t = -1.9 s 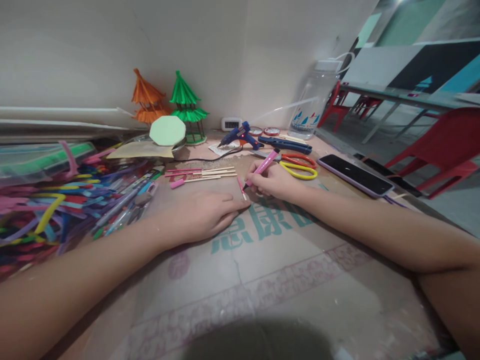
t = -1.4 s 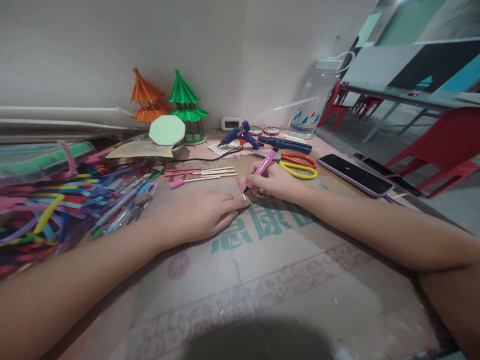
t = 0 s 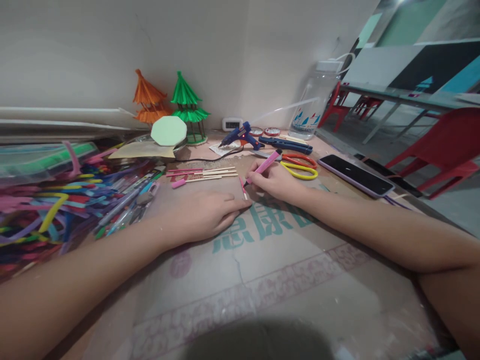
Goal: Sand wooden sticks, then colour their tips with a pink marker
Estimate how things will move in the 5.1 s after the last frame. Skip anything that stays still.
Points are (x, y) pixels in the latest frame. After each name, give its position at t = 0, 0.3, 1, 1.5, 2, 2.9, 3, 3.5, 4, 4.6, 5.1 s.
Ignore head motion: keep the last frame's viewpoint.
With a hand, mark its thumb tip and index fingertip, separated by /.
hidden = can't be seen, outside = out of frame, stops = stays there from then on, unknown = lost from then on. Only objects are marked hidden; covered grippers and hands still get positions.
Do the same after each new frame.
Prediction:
left hand: (237, 213)/(250, 208) (237, 213)/(250, 207) (237, 213)/(249, 207) (237, 213)/(243, 212) (226, 192)/(236, 186) (231, 197)/(242, 192) stops
right hand: (247, 175)/(250, 180) (246, 175)/(249, 178) (246, 179)/(251, 183) (244, 176)/(238, 175) (243, 175)/(237, 176) (246, 174)/(243, 182) (244, 181)/(246, 186) stops

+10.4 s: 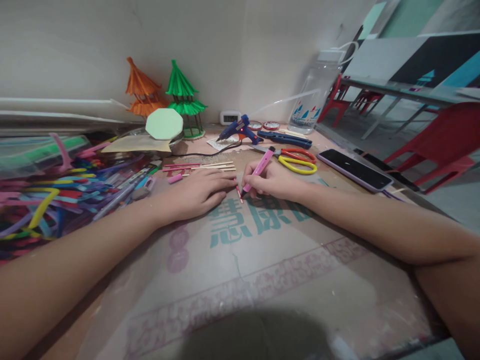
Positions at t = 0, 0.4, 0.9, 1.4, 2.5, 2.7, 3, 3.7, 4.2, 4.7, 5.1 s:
right hand: (243, 183)/(248, 186) (242, 175)/(247, 179) (241, 176)/(246, 181) (239, 170)/(243, 176) (243, 177)/(246, 182) (241, 183)/(246, 185) (241, 182)/(246, 185) (245, 190)/(248, 192) (245, 191)/(249, 194) (240, 183)/(247, 186) (242, 184)/(247, 189)

